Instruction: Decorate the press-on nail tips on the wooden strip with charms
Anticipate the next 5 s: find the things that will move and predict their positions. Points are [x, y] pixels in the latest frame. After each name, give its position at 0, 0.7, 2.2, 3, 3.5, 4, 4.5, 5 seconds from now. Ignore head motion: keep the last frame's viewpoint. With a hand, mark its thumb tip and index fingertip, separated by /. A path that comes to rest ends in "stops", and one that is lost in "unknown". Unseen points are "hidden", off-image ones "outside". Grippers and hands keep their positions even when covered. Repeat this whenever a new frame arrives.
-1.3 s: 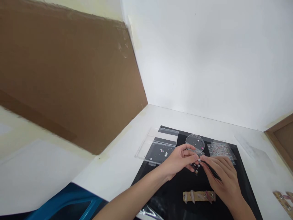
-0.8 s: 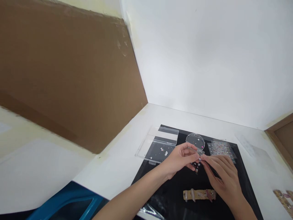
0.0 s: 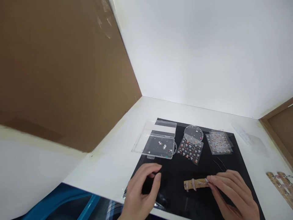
left hand: [157, 170]/[162, 168] [150, 178]/[155, 171] [154, 176]/[159, 169] [154, 177]/[158, 169] stops
right hand: [214, 180]/[208, 180] [196, 187]/[191, 188] [220, 185]/[215, 184] [200, 186]/[195, 186] [201, 186]/[195, 186] [201, 185]/[195, 187] [199, 180]/[194, 182] [200, 181]/[194, 181]

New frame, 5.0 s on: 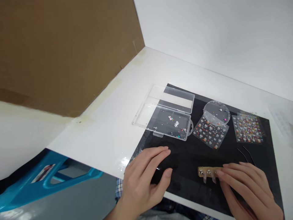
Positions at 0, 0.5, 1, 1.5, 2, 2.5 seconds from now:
left hand: [164, 163]/[170, 153] [165, 164]/[170, 154] [165, 164]/[169, 154] [165, 168]/[170, 153] [160, 182]/[169, 153] [160, 183]/[169, 153]
right hand: [224, 177]/[218, 177] [225, 183]/[213, 178] [225, 183]/[216, 182] [224, 184]/[215, 180] [219, 191]/[214, 181] [228, 186]/[216, 181]

